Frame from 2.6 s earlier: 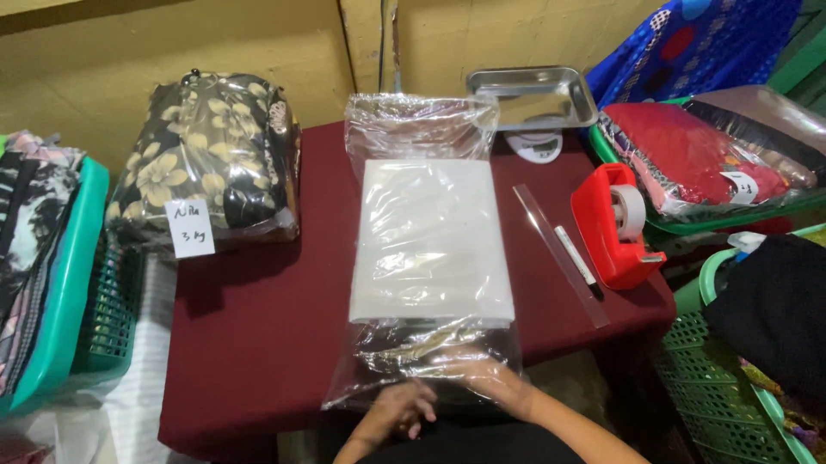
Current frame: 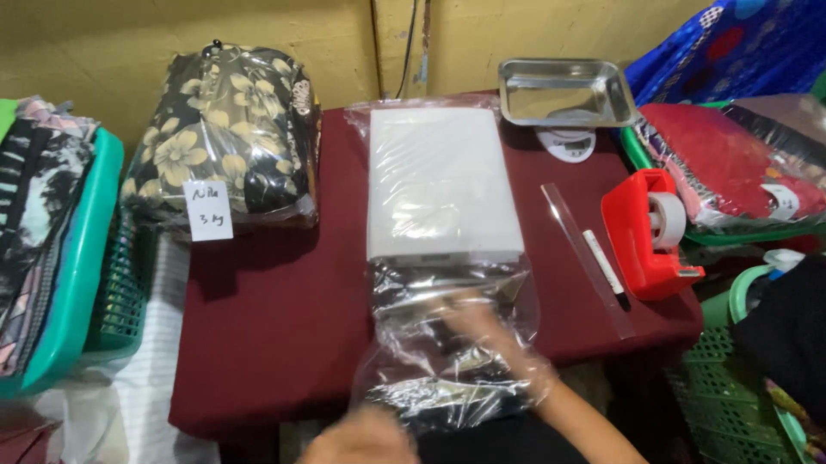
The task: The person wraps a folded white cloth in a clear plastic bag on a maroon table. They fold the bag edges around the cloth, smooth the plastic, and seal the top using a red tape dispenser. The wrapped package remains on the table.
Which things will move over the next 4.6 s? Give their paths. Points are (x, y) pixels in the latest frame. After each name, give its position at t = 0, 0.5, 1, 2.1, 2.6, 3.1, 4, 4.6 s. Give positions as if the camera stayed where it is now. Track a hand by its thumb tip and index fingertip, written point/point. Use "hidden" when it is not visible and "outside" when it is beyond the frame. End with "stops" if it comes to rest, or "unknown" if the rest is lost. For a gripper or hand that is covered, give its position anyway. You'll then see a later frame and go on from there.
stack of folded cloth with white top: (441, 191) (442, 190) (444, 179) (438, 164) (438, 164) (437, 175) (459, 246) (449, 237)
clear plastic bag: (445, 264) (447, 268) (445, 267) (444, 262) (448, 265) (450, 250) (471, 245) (469, 235)
left hand: (417, 457)/(426, 432) (407, 378)/(396, 336) (364, 412)/(374, 376) (365, 449)/(391, 422) (377, 255)/(357, 258) (404, 284)/(408, 288) (540, 420)/(557, 413) (326, 219)/(349, 213)
right hand: (437, 303)/(438, 301) (412, 303)/(417, 293) (433, 277)/(441, 282) (499, 377)/(498, 359) (528, 247)/(521, 251) (508, 256)/(504, 249) (488, 170)/(474, 185) (585, 229)/(586, 234)

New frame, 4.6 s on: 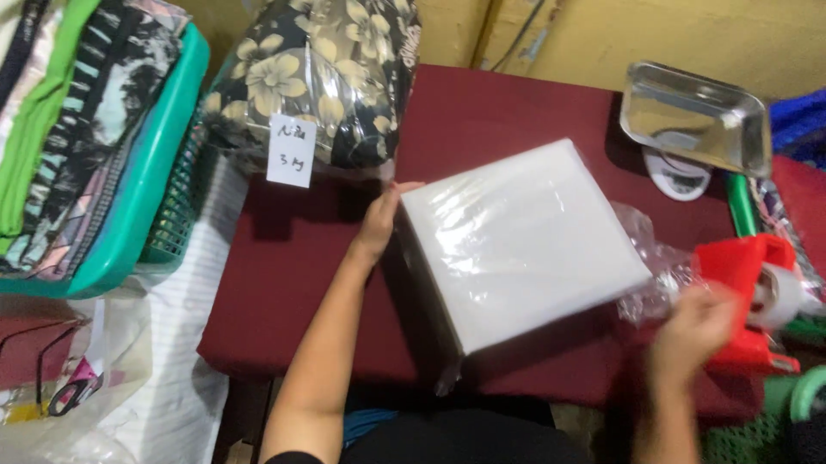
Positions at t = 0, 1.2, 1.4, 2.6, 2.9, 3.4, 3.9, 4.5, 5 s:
stack of folded cloth with white top: (519, 247) (487, 237) (487, 237) (476, 274) (477, 284) (487, 300) (475, 303) (487, 295) (508, 262)
clear plastic bag: (539, 251) (487, 222) (488, 222) (483, 226) (503, 244) (537, 300) (532, 322) (531, 323) (519, 324)
left hand: (395, 189)/(417, 187) (377, 330)/(377, 328) (365, 318)/(368, 306) (433, 163)/(435, 162) (419, 200)/(425, 192) (370, 327)/(385, 298) (309, 359)/(316, 355) (400, 341)/(406, 340) (442, 306)/(423, 265)
right hand: (668, 285)/(666, 289) (575, 357)/(573, 355) (584, 351)/(579, 344) (543, 182)/(538, 190) (586, 238)/(577, 241) (603, 367)/(590, 362) outside (601, 256)/(567, 264) (610, 320)/(581, 295)

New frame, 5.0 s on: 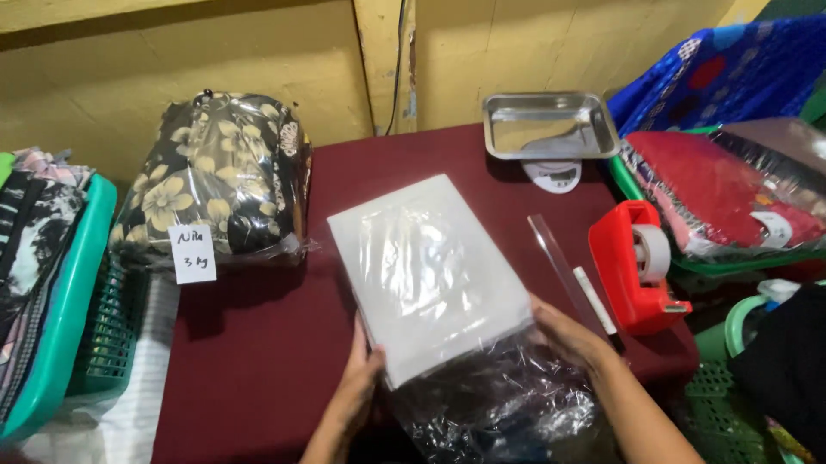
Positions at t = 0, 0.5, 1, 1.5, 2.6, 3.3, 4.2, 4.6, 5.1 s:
stack of folded cloth with white top: (426, 277) (415, 225) (413, 189) (413, 189) (413, 189) (412, 187) (408, 185) (415, 183) (413, 181)
clear plastic bag: (454, 329) (431, 287) (432, 272) (437, 267) (446, 300) (438, 287) stops
left hand: (374, 334)/(362, 305) (366, 267)/(361, 241) (388, 365)/(378, 338) (391, 421)/(382, 388) outside (460, 425)/(476, 395) (470, 410)/(484, 417) (462, 446)/(464, 461) (465, 448)/(458, 463)
right hand: (537, 299)/(517, 287) (488, 265)/(474, 253) (513, 333)/(514, 298) (540, 404)/(546, 356) (469, 431)/(462, 417) (410, 279)/(406, 276) (409, 273)/(404, 272) (408, 253)/(411, 246) (408, 278)/(414, 279)

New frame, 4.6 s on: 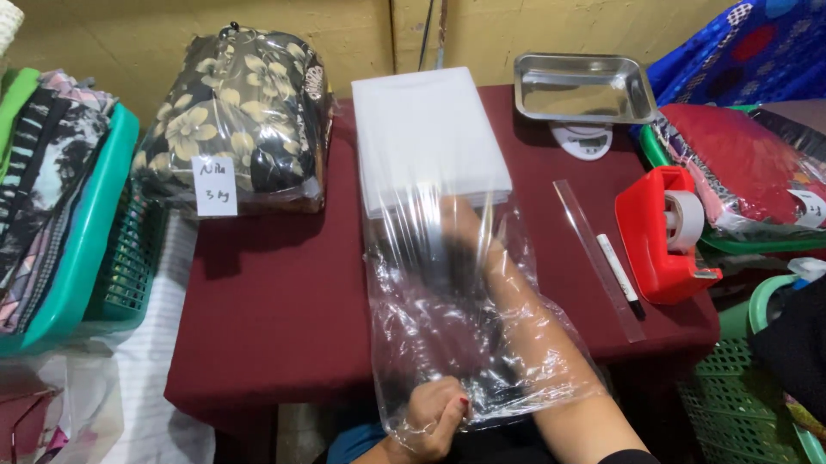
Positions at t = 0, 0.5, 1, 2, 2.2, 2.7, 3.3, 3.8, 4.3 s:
left hand: (461, 398)/(462, 413) (463, 399)/(456, 414) (479, 408)/(473, 381) (461, 400)/(480, 377) (476, 411)/(483, 377) (409, 455)/(421, 438) (389, 410)/(361, 372) (359, 417)/(370, 401) (331, 262)/(332, 252)
right hand: (416, 215)/(419, 209) (413, 242)/(419, 245) (416, 243)/(422, 241) (420, 235)/(425, 232) (423, 247)/(429, 247) (528, 415)/(526, 393) (536, 377)/(557, 322) (598, 365)/(592, 344) (555, 249)/(551, 232)

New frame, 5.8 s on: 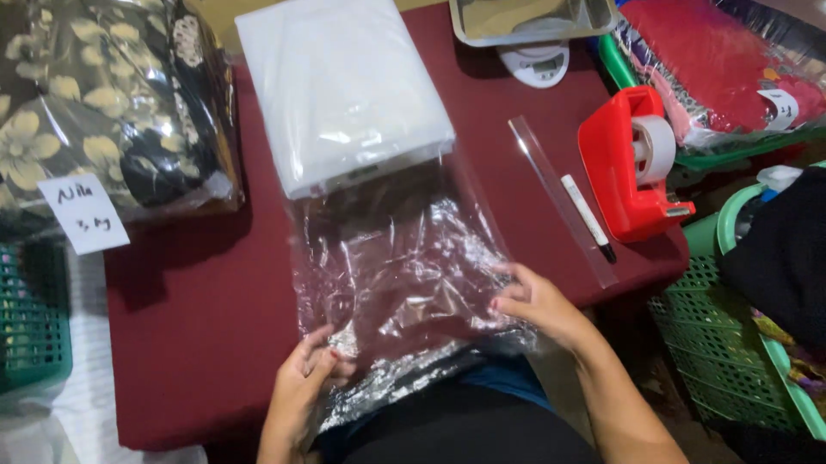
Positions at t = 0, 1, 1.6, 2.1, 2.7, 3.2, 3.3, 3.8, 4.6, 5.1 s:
clear plastic bag: (381, 213) (398, 218) (394, 230) (392, 235) (390, 228) (385, 224) (387, 227) (393, 220) stops
clear plastic ruler: (563, 201) (576, 200) (462, 385) (415, 434) (463, 358) (490, 335) (492, 336) (463, 348) stops
left hand: (329, 350)/(332, 328) (429, 396)/(428, 343) (443, 363)/(461, 338) (444, 377)/(456, 340) (429, 360)/(450, 339) (422, 356)/(445, 337) (425, 355)/(448, 337) (422, 357)/(444, 342) (388, 367)/(422, 374) (443, 411)/(442, 386)
right hand: (502, 291)/(494, 264) (582, 248)/(589, 235) (516, 358)/(516, 322) (480, 399)/(476, 354) (523, 345)/(508, 316) (575, 305)/(554, 293) (563, 305)/(544, 300) (559, 299)/(560, 301) (558, 295)/(562, 300) (559, 287)/(563, 292)

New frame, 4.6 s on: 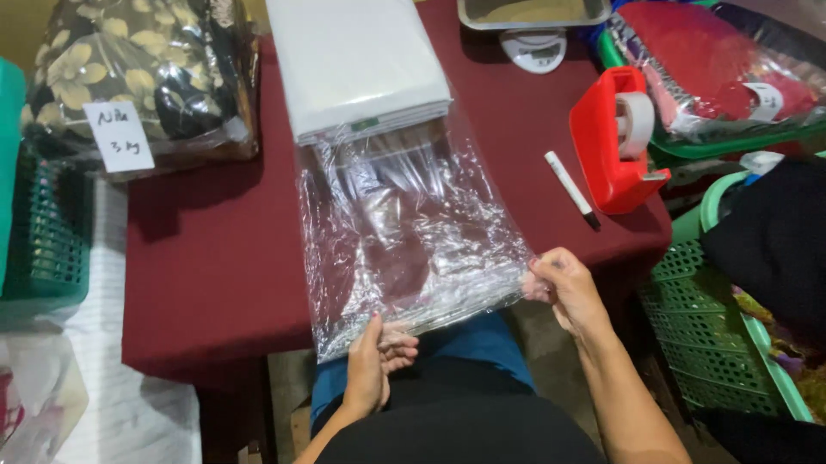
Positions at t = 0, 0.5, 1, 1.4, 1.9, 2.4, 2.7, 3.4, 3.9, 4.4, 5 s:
clear plastic ruler: (441, 296) (438, 289) (442, 288) (442, 286) (445, 286) (443, 289) (439, 293) (430, 301) (418, 303) (418, 302) (425, 299)
left hand: (371, 317)/(403, 329) (417, 353)/(417, 326) (388, 316)/(395, 301) (388, 310)/(393, 297) (388, 308)/(393, 300) (388, 310)/(392, 301) (377, 314)/(389, 298) (346, 326)/(344, 307) (319, 330)/(322, 321) (373, 335)/(384, 314) (369, 328)/(381, 306)
right hand: (535, 261)/(539, 267) (537, 254)/(540, 260) (533, 257)/(537, 261) (531, 258)/(537, 265) (552, 268)/(564, 248) (528, 271)/(527, 263) (526, 270)/(529, 265) (531, 285)/(511, 274) (533, 287)/(509, 273) (523, 292)/(508, 272) (526, 289)/(509, 272)

